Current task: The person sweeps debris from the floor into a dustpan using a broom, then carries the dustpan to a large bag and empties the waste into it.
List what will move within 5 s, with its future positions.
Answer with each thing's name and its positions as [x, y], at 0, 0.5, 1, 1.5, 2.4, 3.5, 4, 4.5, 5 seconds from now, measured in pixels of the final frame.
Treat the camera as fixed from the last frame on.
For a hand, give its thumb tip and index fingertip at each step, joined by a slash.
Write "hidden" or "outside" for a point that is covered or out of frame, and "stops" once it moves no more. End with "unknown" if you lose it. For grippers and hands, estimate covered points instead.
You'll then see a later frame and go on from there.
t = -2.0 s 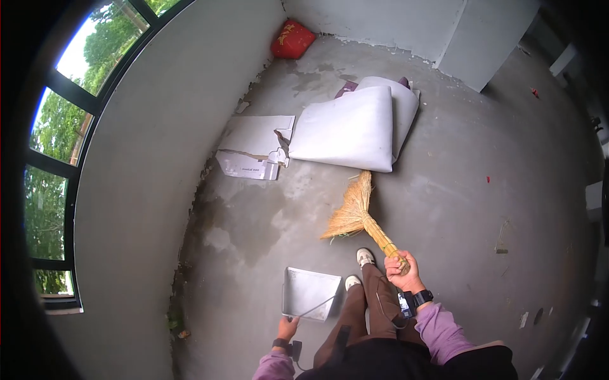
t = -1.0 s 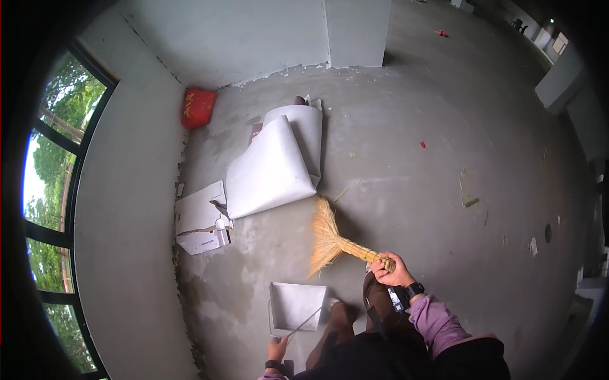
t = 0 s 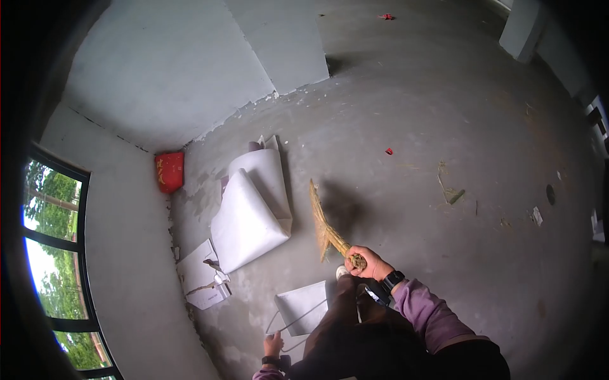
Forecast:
straw broom: [328, 231] [326, 187] [357, 135] [357, 106] [413, 92] [384, 54] [418, 69] [478, 90] [517, 156]
metal dustpan with long handle: [304, 307] [295, 280] [300, 247] [331, 204] [360, 157] [344, 140] [345, 114] [388, 91] [438, 98]
left hand: [278, 332]/[281, 338] [277, 308]/[279, 315] [283, 276]/[284, 285] [304, 230]/[304, 241] [329, 165]/[326, 175] [317, 146]/[313, 155] [323, 118]/[318, 125] [368, 90]/[362, 94] [415, 79]/[405, 80]
right hand: [349, 252]/[352, 255] [369, 190]/[359, 199] [366, 166]/[366, 170] [380, 113]/[377, 116] [433, 112]/[431, 116] [396, 63]/[394, 66] [439, 83]/[432, 84] [489, 108]/[482, 109] [503, 160]/[501, 161]

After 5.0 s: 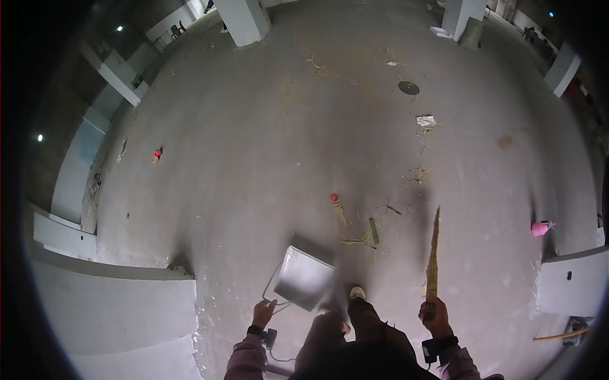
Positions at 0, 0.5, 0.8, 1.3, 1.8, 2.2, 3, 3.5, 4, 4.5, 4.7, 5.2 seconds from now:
straw broom: [433, 261] [415, 258] [376, 214] [414, 223] [421, 222] [368, 204] [460, 239] [435, 195] [450, 167] [409, 194] [401, 191] [366, 182]
metal dustpan with long handle: [304, 278] [315, 257] [314, 247] [319, 241] [321, 238] [319, 239] [329, 241] [330, 239] [331, 232] [322, 233] [317, 232] [308, 232]
pile of straw and green stalk scraps: [360, 233] [360, 233] [336, 196] [347, 214] [347, 214] [347, 214] [347, 214] [347, 214] [347, 214] [347, 214] [346, 176] [341, 194]
left hand: [275, 301]/[271, 309] [296, 272]/[291, 276] [301, 263]/[294, 267] [297, 258]/[289, 268] [293, 253]/[291, 265] [293, 255]/[291, 266] [293, 258]/[292, 269] [292, 258]/[292, 268] [295, 255]/[295, 266] [292, 257]/[292, 267] [290, 255]/[291, 265] [289, 253]/[290, 262]
right hand: [430, 299]/[429, 302] [398, 263]/[399, 266] [377, 231]/[377, 234] [410, 272]/[408, 274] [393, 254]/[396, 253] [358, 265]/[358, 266] [444, 249]/[444, 253] [447, 241]/[447, 245] [448, 194]/[449, 199] [434, 245]/[437, 247] [442, 236]/[445, 237] [395, 225]/[401, 222]

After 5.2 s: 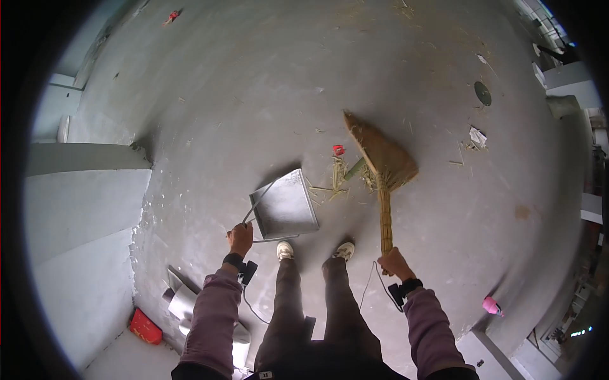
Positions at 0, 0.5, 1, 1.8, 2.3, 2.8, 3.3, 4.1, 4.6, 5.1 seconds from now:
straw broom: [383, 185] [366, 231] [396, 231] [322, 267] [356, 275] [302, 280] [348, 294] [302, 201] [310, 256] [294, 183]
metal dustpan with long handle: [284, 204] [282, 208] [280, 211] [267, 215] [264, 218] [259, 221] [259, 223] [242, 222] [239, 220] [246, 219]
small red scrap: [339, 149] [339, 149] [339, 149] [245, 212] [241, 215] [236, 216] [231, 220] hidden hidden hidden
pile of straw and green stalk scraps: [346, 176] [324, 201] [345, 193] [282, 223] [286, 224] [253, 219] [263, 216] [245, 221] stops
left hand: [250, 223]/[248, 232] [252, 224]/[249, 231] [263, 235]/[255, 237] [261, 240]/[256, 236] [258, 242]/[254, 238] [256, 245]/[250, 237] [243, 255]/[237, 250] [223, 247]/[220, 254] stops
right hand: [382, 260]/[389, 257] [381, 301]/[385, 297] [387, 292]/[391, 291] [340, 339]/[345, 336] [343, 333]/[344, 333] [318, 346]/[321, 343] [345, 349]/[341, 349] [314, 240]/[308, 241] [308, 291]/[304, 293] [297, 233]/[288, 230]

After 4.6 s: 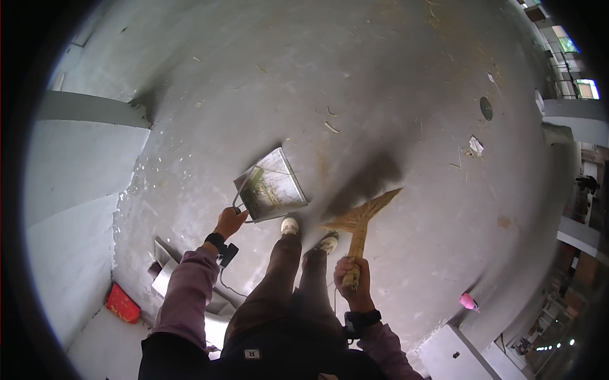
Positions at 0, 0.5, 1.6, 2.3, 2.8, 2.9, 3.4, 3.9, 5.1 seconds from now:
straw broom: [362, 224] [360, 151] [360, 179] [334, 189] [306, 160] [300, 166] [279, 188] [393, 114] [416, 108]
metal dustpan with long handle: [270, 186] [279, 186] [276, 186] [253, 183] [242, 190] [240, 191] [215, 228] [236, 223] [261, 228]
small red scrap: hidden hidden hidden [232, 183] [223, 187] [219, 191] [197, 246] hidden hidden
pile of straw and green stalk scraps: [264, 189] [268, 190] [266, 190] [255, 188] [248, 194] [245, 196] [214, 236] [238, 229] [266, 231]
left hand: [246, 212]/[238, 223] [248, 214]/[241, 223] [249, 214]/[241, 224] [247, 214]/[242, 223] [226, 226]/[225, 235] [219, 239]/[217, 248] [198, 278]/[202, 286] [200, 281]/[207, 287] [238, 282]/[243, 290]
right hand: [356, 259]/[352, 262] [355, 200]/[346, 196] [352, 208]/[350, 213] [340, 215]/[337, 222] [336, 236]/[334, 242] [338, 233]/[337, 239] [335, 205]/[333, 214] [430, 137]/[424, 143] [420, 142]/[415, 148]

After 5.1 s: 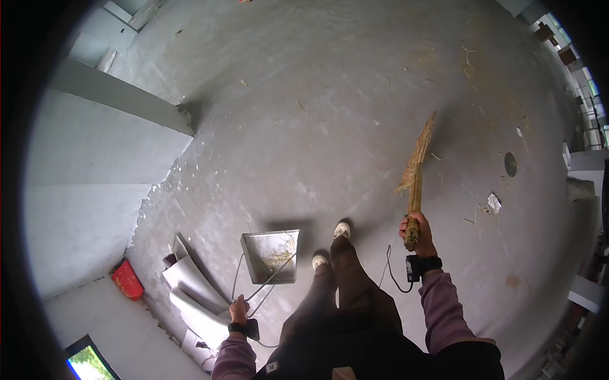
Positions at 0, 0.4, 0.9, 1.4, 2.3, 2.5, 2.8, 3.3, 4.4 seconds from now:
straw broom: [416, 180] [329, 247] [433, 221] [369, 196] [275, 163] [327, 145] [332, 129] [206, 138] [368, 75]
metal dustpan with long handle: [270, 256] [279, 282] [280, 288] [269, 281] [248, 248] [247, 241] [245, 232] [237, 226] [245, 171]
pile of straw and green stalk scraps: [275, 259] [282, 283] [286, 290] [275, 285] [254, 253] [252, 243] [250, 234] [242, 226] [250, 173]
left hand: [241, 294]/[244, 302] [247, 318]/[251, 325] [253, 327]/[258, 333] [244, 323]/[251, 328] [232, 292]/[240, 298] [231, 284]/[237, 291] [227, 278]/[234, 285] [226, 272]/[233, 279] [209, 222]/[213, 229]
right hand: [413, 213]/[409, 217] [354, 281]/[350, 286] [439, 243]/[435, 247] [383, 223]/[379, 229] [319, 170]/[306, 180] [367, 154]/[353, 159] [329, 159]/[327, 164] [224, 154]/[225, 161] [400, 84]/[389, 87]

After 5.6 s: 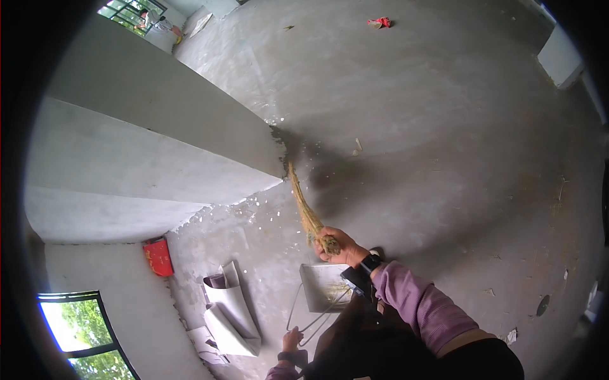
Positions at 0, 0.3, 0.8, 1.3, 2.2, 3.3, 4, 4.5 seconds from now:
straw broom: [308, 215] [303, 195] [392, 184] [499, 247] [394, 173] [452, 123] [533, 190] [495, 154]
metal dustpan with long handle: [325, 287] [326, 276] [331, 276] [348, 267] [335, 253] [380, 199] [390, 179] [384, 204]
pile of straw and green stalk scraps: [334, 291] [334, 281] [336, 280] [353, 272] [339, 257] [381, 203] [387, 181] [374, 206]
left hand: [296, 327]/[301, 333] [302, 331]/[302, 332] [299, 314]/[302, 321] [310, 303]/[311, 309] [309, 287]/[310, 295] [334, 235]/[333, 246] [343, 205]/[339, 213] [340, 210]/[331, 215]
right hand: [320, 233]/[321, 237] [325, 192]/[322, 197] [437, 208]/[416, 210] [514, 267]/[506, 263] [423, 221]/[416, 225] [486, 155]/[474, 154] [535, 217]/[526, 213] [500, 182]/[495, 184]

